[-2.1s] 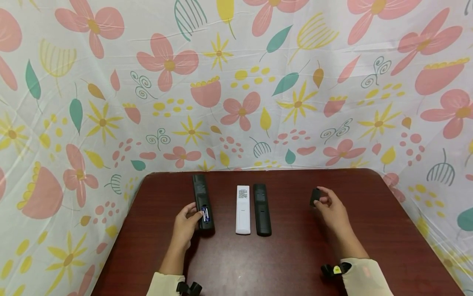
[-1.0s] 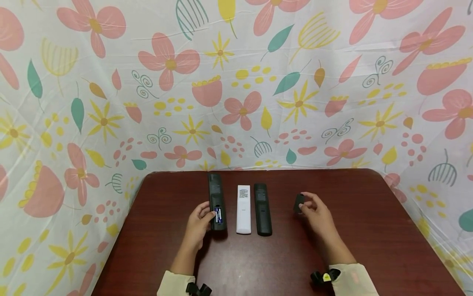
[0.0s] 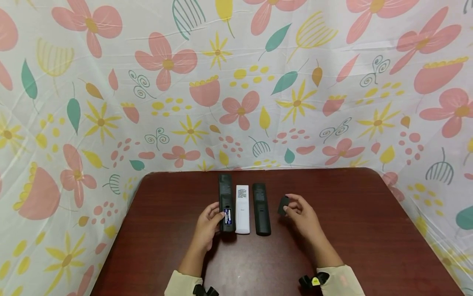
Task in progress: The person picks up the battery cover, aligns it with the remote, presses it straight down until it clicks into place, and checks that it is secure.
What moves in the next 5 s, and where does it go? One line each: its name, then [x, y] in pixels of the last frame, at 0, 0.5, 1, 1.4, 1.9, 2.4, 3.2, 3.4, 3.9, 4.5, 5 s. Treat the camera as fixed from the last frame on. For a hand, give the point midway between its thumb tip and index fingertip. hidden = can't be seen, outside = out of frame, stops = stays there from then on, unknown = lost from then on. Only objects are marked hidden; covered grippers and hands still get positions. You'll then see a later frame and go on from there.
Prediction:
black remote control: [227, 203] [229, 202] [233, 201] [236, 201] [239, 202] [241, 202] stops
black battery cover: [283, 206] [277, 206] [269, 207] [262, 208] [256, 209] [250, 212] [246, 214] stops
left hand: [230, 207] [233, 207] [237, 206] [240, 207] [243, 207] [245, 209] stops
right hand: [293, 201] [286, 203] [277, 203] [271, 204] [265, 204] [257, 207] [255, 210] stops

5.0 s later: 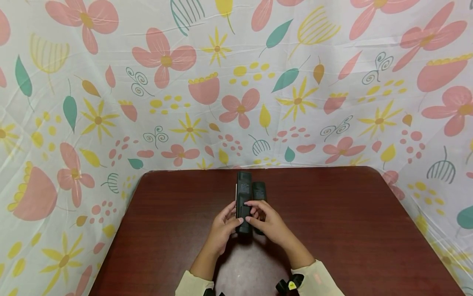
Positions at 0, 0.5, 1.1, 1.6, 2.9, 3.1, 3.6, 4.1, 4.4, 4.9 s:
black remote control: [245, 202] [245, 203] [246, 204] [247, 204] [247, 205] [247, 205] [249, 205] [250, 207] stops
black battery cover: [245, 214] [245, 214] [246, 216] [247, 217] [247, 218] [247, 218] [249, 219] [251, 221] [252, 222] [254, 223]
left hand: [248, 210] [248, 210] [250, 212] [250, 212] [251, 213] [251, 213] [252, 213] [254, 215] [255, 216] [258, 217]
right hand: [253, 211] [257, 206] [260, 203] [260, 204] [260, 204] [260, 204] [262, 205] [263, 206] stops

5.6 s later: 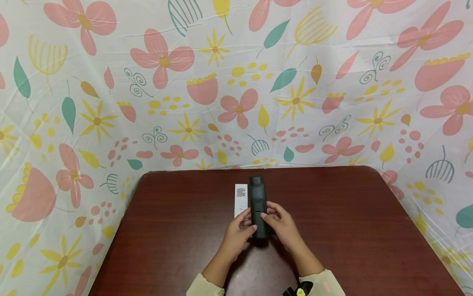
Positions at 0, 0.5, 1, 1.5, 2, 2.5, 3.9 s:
black remote control: [258, 207] [263, 205] [269, 205] [273, 205] [278, 205] stops
black battery cover: [259, 221] [265, 219] [270, 218] [275, 218] [279, 218] stops
left hand: [262, 216] [266, 218] [271, 220] [276, 224] [281, 229] [286, 234] [292, 241]
right hand: [270, 207] [275, 206] [281, 205] [286, 205] [290, 204] [292, 205] [295, 207]

